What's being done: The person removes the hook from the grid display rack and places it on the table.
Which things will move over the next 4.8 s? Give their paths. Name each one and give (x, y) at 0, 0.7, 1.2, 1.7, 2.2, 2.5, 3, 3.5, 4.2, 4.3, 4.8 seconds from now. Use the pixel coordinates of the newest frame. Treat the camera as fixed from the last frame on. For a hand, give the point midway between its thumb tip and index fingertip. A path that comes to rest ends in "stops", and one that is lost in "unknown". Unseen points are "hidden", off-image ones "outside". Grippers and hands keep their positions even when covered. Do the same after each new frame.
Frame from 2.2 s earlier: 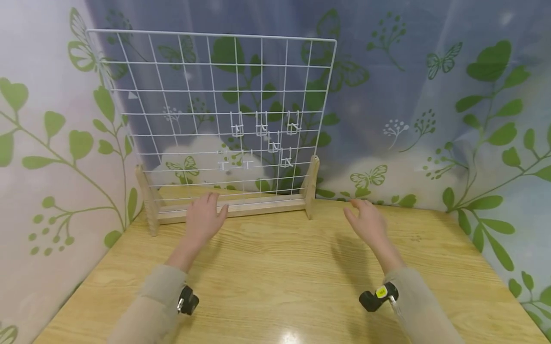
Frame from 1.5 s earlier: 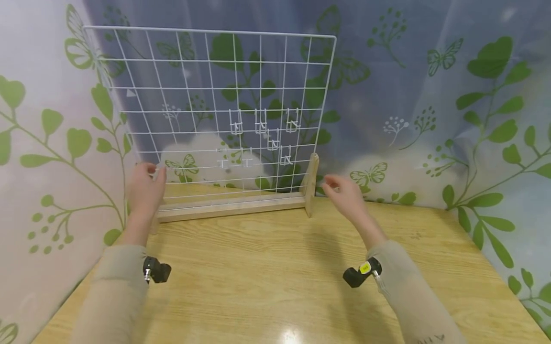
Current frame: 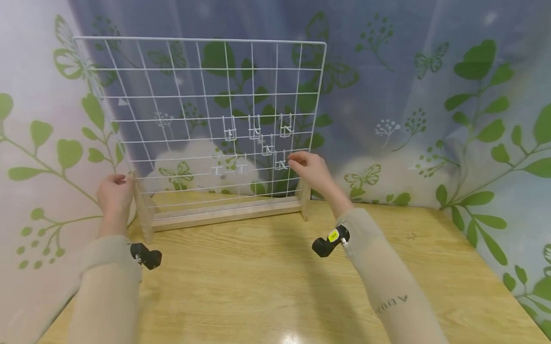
white metal hook: (286, 129) (286, 129) (286, 129) (285, 128) (283, 130) (283, 129) (287, 123) (286, 125) (292, 133) (292, 136) (292, 153)
right hand: (288, 160) (289, 141) (294, 125) (285, 126) (282, 127) (281, 127) (286, 124) (286, 125) (291, 134) (291, 136) (293, 153)

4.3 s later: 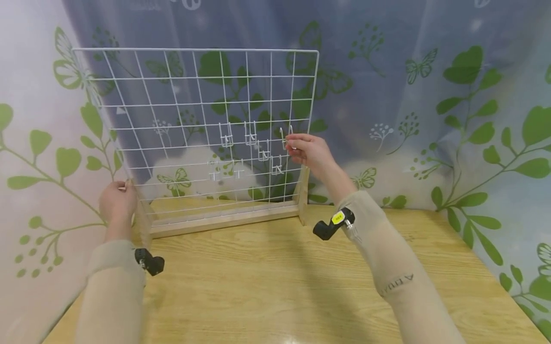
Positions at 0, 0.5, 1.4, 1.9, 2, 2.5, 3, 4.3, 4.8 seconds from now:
white metal hook: (288, 140) (288, 157) (271, 202) (262, 228) (261, 230) (256, 246) (255, 256) (253, 270) (254, 271)
right hand: (287, 141) (289, 157) (272, 204) (265, 229) (265, 232) (259, 245) (259, 255) (258, 261) (269, 236)

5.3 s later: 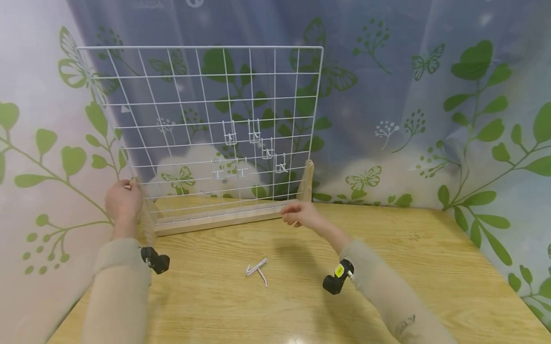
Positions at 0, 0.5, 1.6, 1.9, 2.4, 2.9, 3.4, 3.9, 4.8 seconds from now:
white metal hook: (281, 166) (281, 166) (281, 166) (280, 167) (279, 167) (280, 161) (282, 163) (281, 171) (285, 202)
right hand: (283, 212) (292, 187) (282, 164) (279, 165) (278, 166) (279, 161) (282, 163) (283, 170) (286, 203)

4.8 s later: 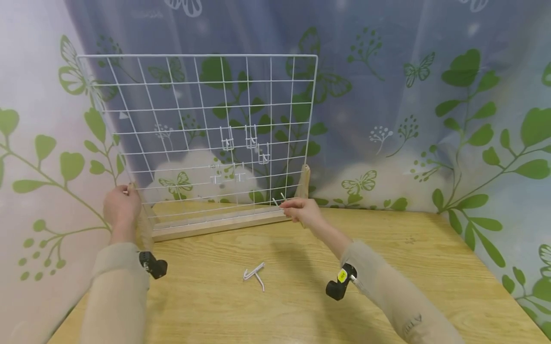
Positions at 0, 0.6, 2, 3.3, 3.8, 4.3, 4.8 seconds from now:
white metal hook: (282, 205) (284, 225) (281, 270) (282, 276) stops
right hand: (283, 206) (285, 225) (286, 266) (286, 271) (286, 253) (285, 223) (283, 192)

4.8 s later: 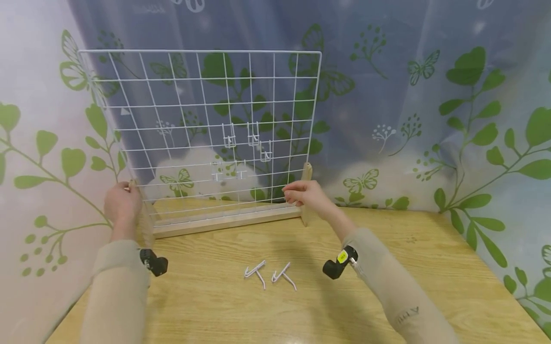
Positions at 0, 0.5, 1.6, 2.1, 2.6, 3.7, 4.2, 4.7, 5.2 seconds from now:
white metal hook: (266, 155) (266, 155) (266, 155) (264, 154) (262, 155) (279, 151) (283, 170) (288, 187) (301, 210)
right hand: (284, 190) (281, 166) (270, 151) (265, 153) (261, 153) (278, 152) (284, 171) (288, 187) (300, 211)

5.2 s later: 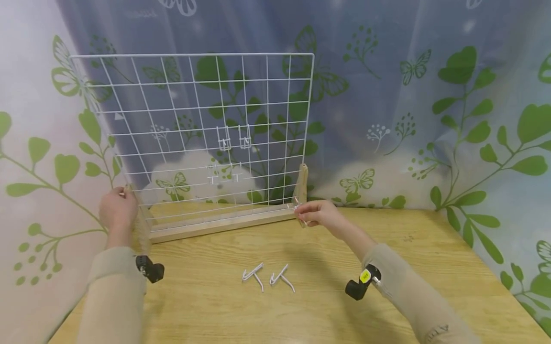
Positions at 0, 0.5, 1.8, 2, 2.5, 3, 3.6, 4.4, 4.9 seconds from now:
white metal hook: (298, 211) (302, 231) (300, 270) stops
right hand: (297, 212) (304, 234) (304, 271) (304, 272) (304, 270) (304, 256) (293, 215) (280, 175) (276, 155)

